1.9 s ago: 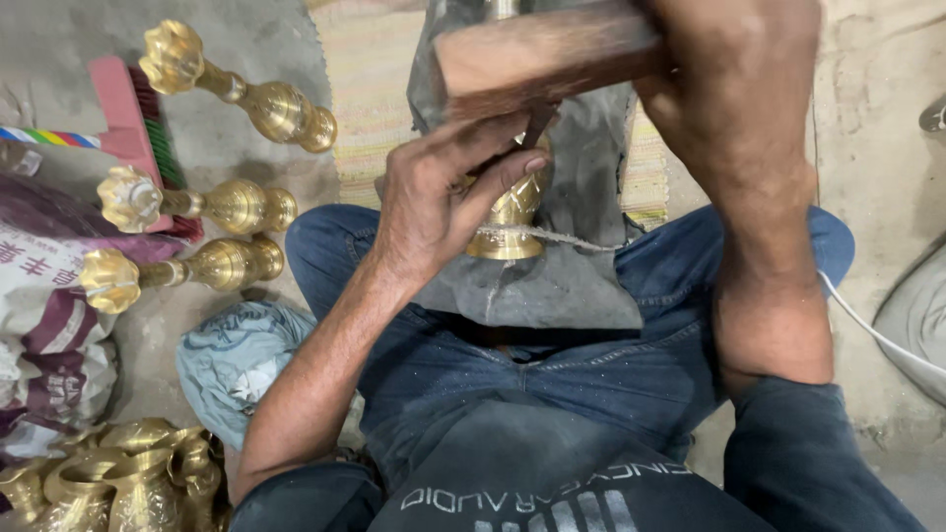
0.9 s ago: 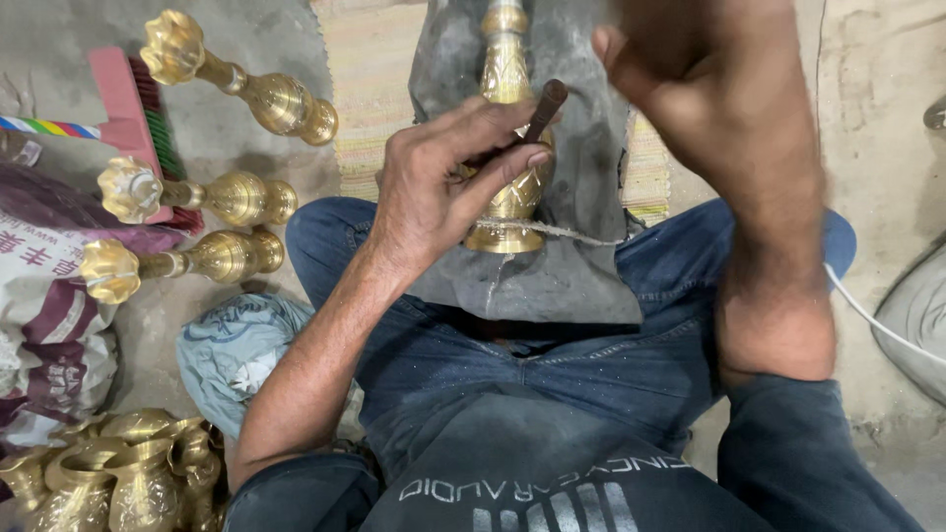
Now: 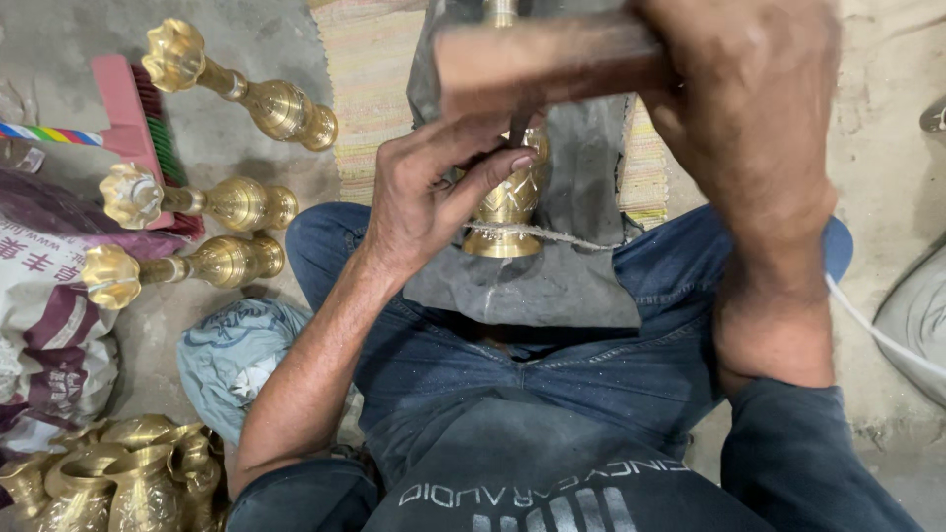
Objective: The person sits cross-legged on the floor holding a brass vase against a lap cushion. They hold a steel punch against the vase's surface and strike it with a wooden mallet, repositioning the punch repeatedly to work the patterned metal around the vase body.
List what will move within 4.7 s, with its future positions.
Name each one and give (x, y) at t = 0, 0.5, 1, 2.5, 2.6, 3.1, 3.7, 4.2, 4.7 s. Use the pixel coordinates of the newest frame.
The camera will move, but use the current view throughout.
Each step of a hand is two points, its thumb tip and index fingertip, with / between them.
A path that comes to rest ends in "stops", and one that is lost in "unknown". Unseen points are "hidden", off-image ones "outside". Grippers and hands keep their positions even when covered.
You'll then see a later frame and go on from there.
wooden mallet: (576, 59) (576, 46) (661, 40) (572, 31) (515, 68) (515, 43) (598, 23) (620, 14) (581, 34)
steel punch: (519, 127) (523, 125) (526, 124) (446, 82) (427, 72) (500, 118) (521, 113) stops
left hand: (522, 164)/(518, 116) (523, 167)/(524, 118) (526, 163)/(526, 107) (467, 114)/(453, 68) (460, 108)/(446, 60) (509, 153)/(505, 103) (524, 153)/(524, 104) stops
right hand: (633, 56)/(684, 37) (611, 60)/(653, 8) (645, 74)/(646, 19) (551, 101)/(565, 41) (520, 153)/(542, 90) (528, 100)/(555, 70) (701, 39)/(714, 17) (655, 41)/(687, 47) (674, 25)/(692, 33)

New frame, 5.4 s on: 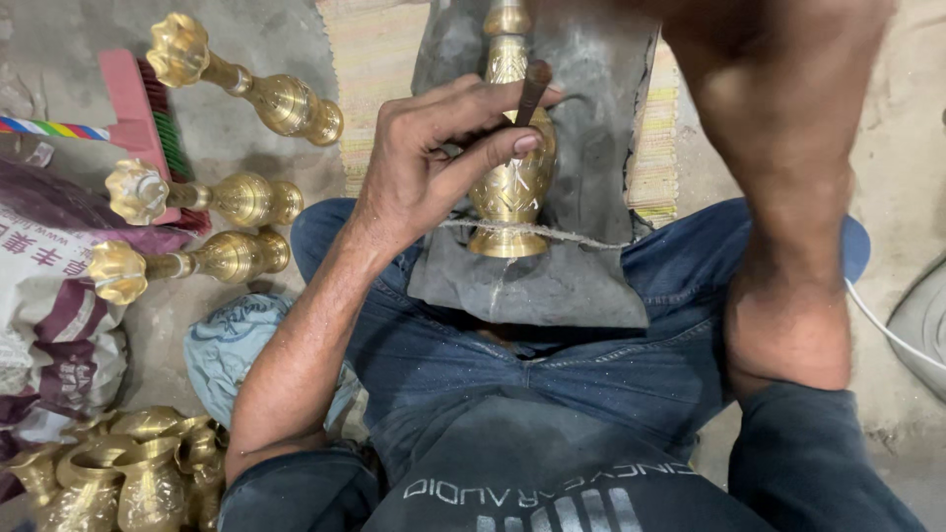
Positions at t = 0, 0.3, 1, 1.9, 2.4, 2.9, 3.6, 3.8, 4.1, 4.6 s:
wooden mallet: (665, 15) (715, 20) (617, 19) (611, 26) (710, 32) (588, 32) (521, 43) (497, 62) (614, 3) outside
steel punch: (528, 103) (528, 102) (525, 101) (522, 96) (524, 94) (518, 95) (400, 42) (406, 39) (471, 53) (550, 76)
left hand: (529, 149)/(537, 97) (533, 143)/(547, 86) (530, 143)/(543, 83) (525, 139)/(541, 83) (526, 134)/(544, 81) (524, 127)/(543, 75) (404, 36)/outside (422, 55)/(413, 16) (494, 79)/(488, 34) (550, 120)/(552, 76)
right hand: (691, 21)/(715, 39) (673, 24)/(689, 31) (672, 24)/(697, 34) (666, 38)/(689, 13) (672, 58)/(679, 48) (663, 36)/(704, 41) (516, 146)/(560, 63) (509, 164)/(539, 51) (574, 48)/(612, 28) (645, 31)/outside

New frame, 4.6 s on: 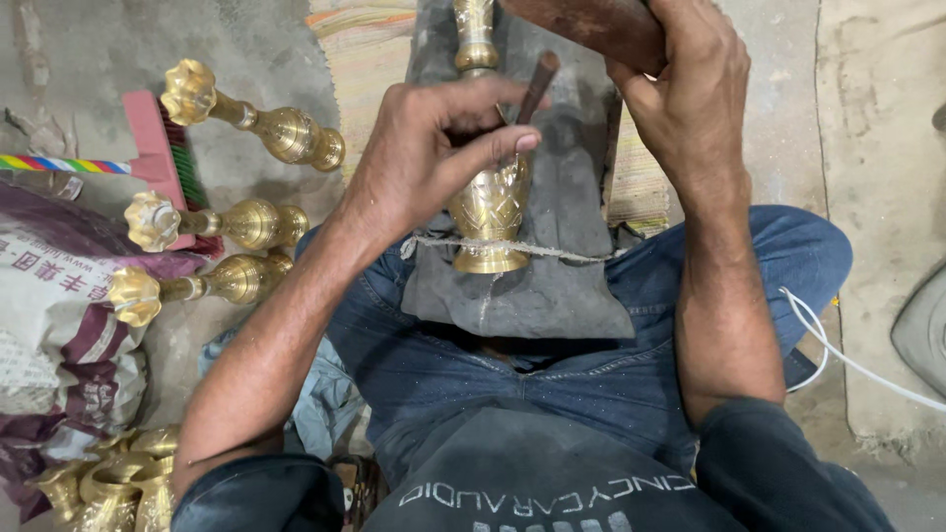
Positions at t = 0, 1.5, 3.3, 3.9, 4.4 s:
wooden mallet: (599, 24) (606, 41) (497, 63) (542, 107) (548, 106)
steel punch: (531, 100) (539, 94) (483, 185) (487, 184) (492, 187)
left hand: (532, 141)/(533, 100) (532, 134)/(538, 88) (508, 184)/(481, 164) (508, 187)/(479, 174) (512, 195)/(487, 178)
right hand: (623, 53)/(638, 2) (632, 50)/(654, 30) (595, 68)/(614, 7) (669, 66)/(666, 47) (662, 68)/(652, 64)

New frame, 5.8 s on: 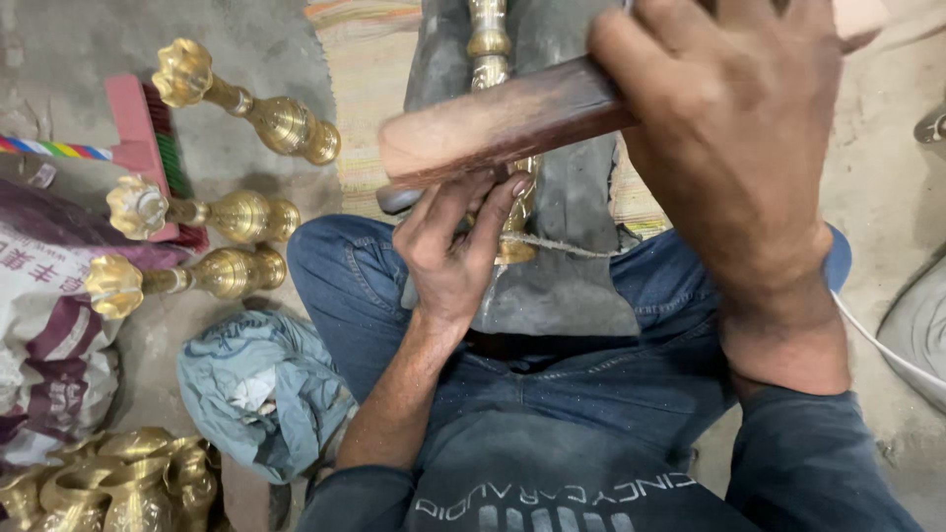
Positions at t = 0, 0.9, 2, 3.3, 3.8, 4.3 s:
wooden mallet: (532, 112) (526, 113) (583, 57) (588, 67) (686, 36) (673, 41)
steel punch: (500, 177) hidden (514, 162) (517, 156) stops
left hand: (516, 187)/(492, 170) (519, 188)/(496, 155) (521, 192)/(504, 155) (514, 197)/(508, 151) (520, 193)/(517, 145) (518, 193)/(519, 142)
right hand: (624, 96)/(625, 72) (605, 83)/(611, 62) (585, 94)/(636, 70) (607, 74)/(622, 22) (611, 58)/(647, 61) (589, 61)/(626, 71)

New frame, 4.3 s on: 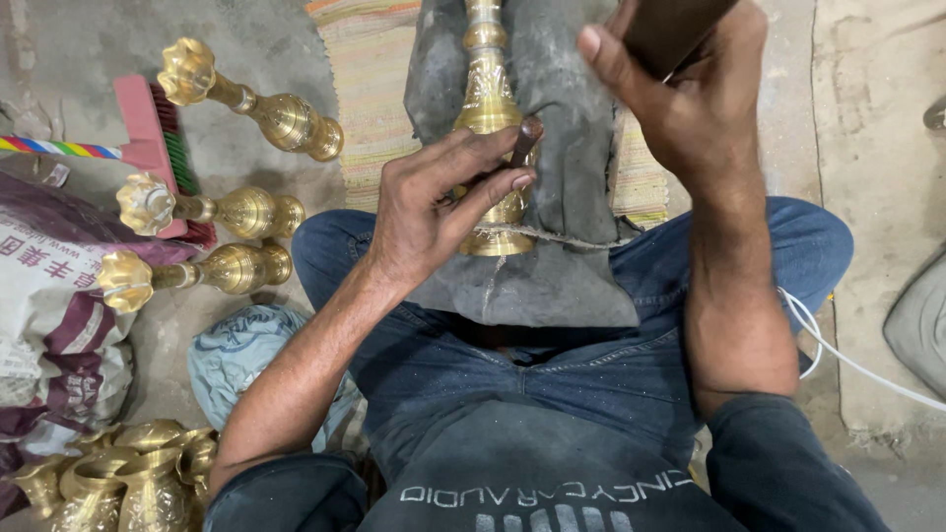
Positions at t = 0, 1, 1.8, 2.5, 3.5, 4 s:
wooden mallet: (673, 30) (668, 37) (559, 97) (557, 96) (575, 78) (588, 53)
right hand: (588, 51)/(626, 61) (611, 70)/(634, 51) (624, 70)/(641, 57) (617, 76)/(633, 60) (633, 67)/(655, 32) (659, 72)/(678, 64)

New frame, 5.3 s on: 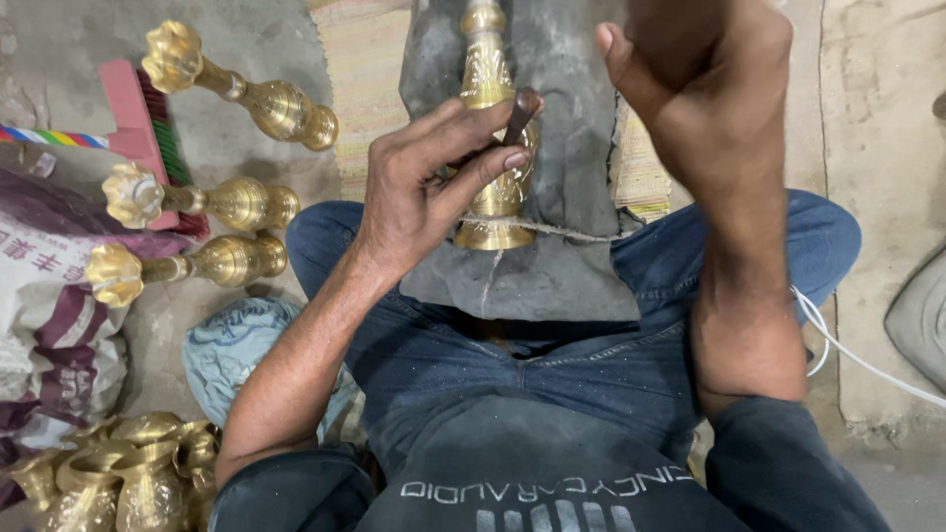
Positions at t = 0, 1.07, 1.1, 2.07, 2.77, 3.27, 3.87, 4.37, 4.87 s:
wooden mallet: (673, 33) (643, 40) (558, 83) (495, 57) (524, 22) (541, 35) (536, 37) (538, 37) (641, 14)
steel punch: (517, 124) (522, 131) (516, 139) (444, 109) (507, 108) (511, 109) (515, 106) stops
left hand: (516, 165)/(514, 111) (514, 171)/(516, 122) (515, 168)/(516, 125) (471, 137)/(448, 90) (522, 142)/(499, 98) (519, 141)/(497, 95) (526, 142)/(507, 95) (523, 142)/(502, 86) (525, 147)/(510, 99)
right hand: (616, 59)/(658, 58) (614, 73)/(653, 18) (615, 70)/(650, 28) (498, 149)/(530, 57) (627, 22)/outside (628, 38)/outside (590, 39)/(625, 18) (595, 32)/(622, 6) (600, 30)/outside

